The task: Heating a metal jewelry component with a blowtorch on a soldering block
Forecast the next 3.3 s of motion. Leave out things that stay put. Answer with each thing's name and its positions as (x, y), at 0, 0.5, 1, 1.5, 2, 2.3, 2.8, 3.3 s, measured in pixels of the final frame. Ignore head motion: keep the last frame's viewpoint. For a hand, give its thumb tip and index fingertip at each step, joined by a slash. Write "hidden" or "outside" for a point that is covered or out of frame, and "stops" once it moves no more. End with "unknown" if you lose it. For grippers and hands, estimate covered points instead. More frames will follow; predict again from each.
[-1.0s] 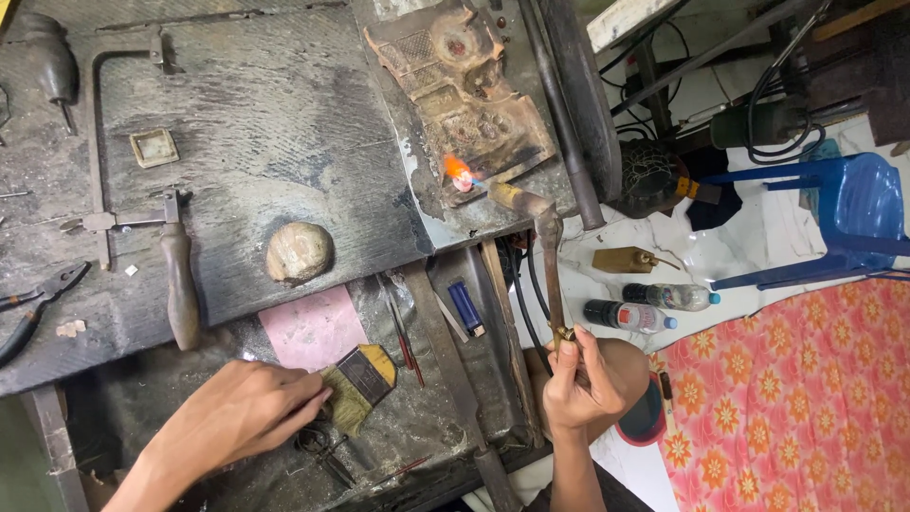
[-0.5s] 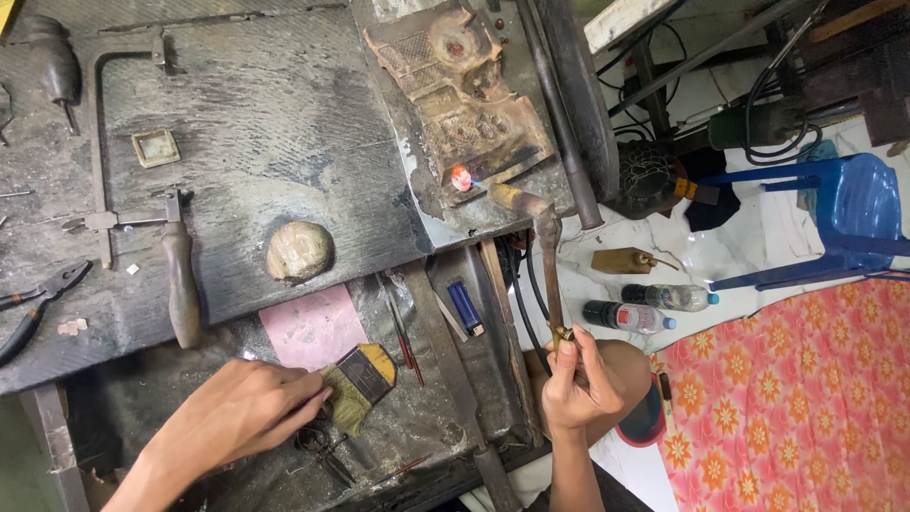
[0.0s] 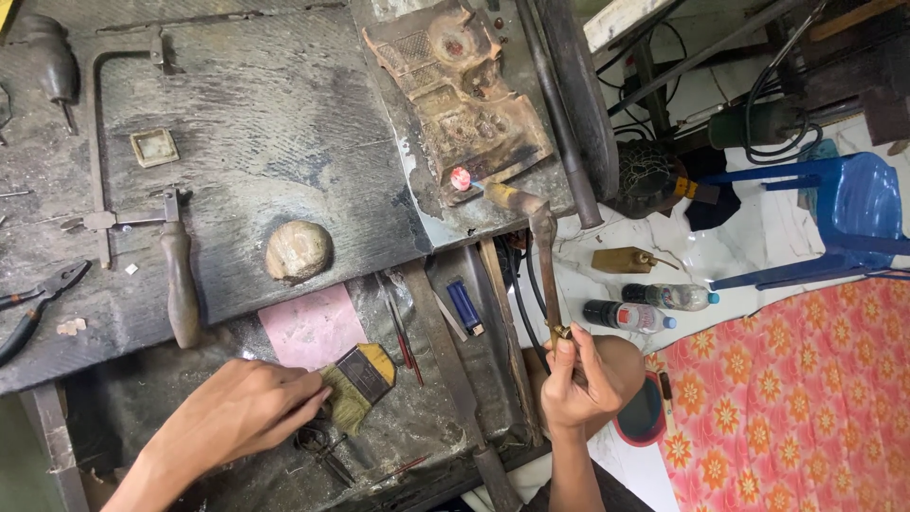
brass gas blowtorch: (549, 277) (552, 279) (549, 282) (555, 278) (614, 196) (612, 51) outside outside
left hand: (325, 399)/(299, 403) (325, 399)/(299, 404) (323, 398)/(299, 402) (326, 399)/(298, 406) (329, 398)/(301, 405) (331, 391)/(312, 395) (352, 409)/(314, 426) (332, 418)/(296, 431)
right hand: (571, 341)/(577, 330) (574, 342)/(577, 330) (572, 343)/(577, 330) (577, 341)/(583, 328) (603, 276)/(655, 253) (619, 147)/(675, 103) (580, 38)/(600, 10) (579, 52)/(598, 39)

